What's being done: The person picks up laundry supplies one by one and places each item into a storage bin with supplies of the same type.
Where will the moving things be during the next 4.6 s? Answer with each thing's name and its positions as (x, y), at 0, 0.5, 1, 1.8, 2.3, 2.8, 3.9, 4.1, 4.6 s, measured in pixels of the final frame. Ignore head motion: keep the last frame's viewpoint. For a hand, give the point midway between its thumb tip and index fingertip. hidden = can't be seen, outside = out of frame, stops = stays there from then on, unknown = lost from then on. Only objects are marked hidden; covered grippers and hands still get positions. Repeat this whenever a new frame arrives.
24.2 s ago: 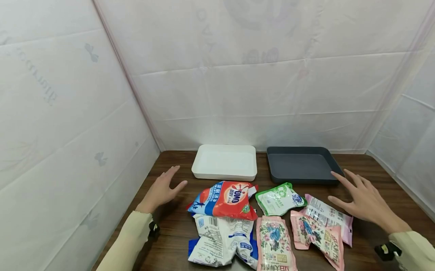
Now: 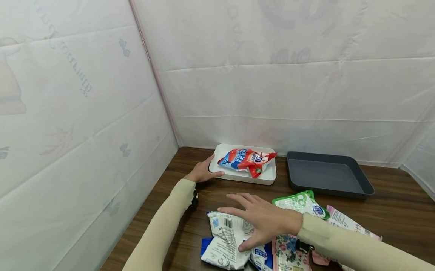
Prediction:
right hand: (223, 229) (225, 240) stops

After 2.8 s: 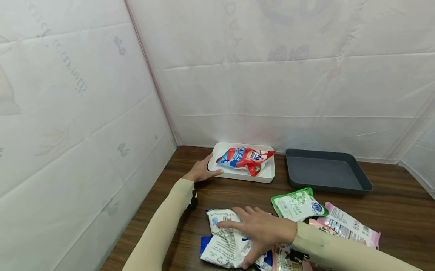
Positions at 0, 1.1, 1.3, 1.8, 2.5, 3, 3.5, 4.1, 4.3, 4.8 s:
white and blue detergent bag: (235, 239) (235, 240) (235, 239) (236, 239) (235, 237) (236, 234) (239, 229) (241, 226) (241, 226) (242, 222)
right hand: (224, 244) (222, 244) (222, 244) (224, 241) (223, 239) (224, 236) (228, 231) (230, 228) (230, 226) (231, 223)

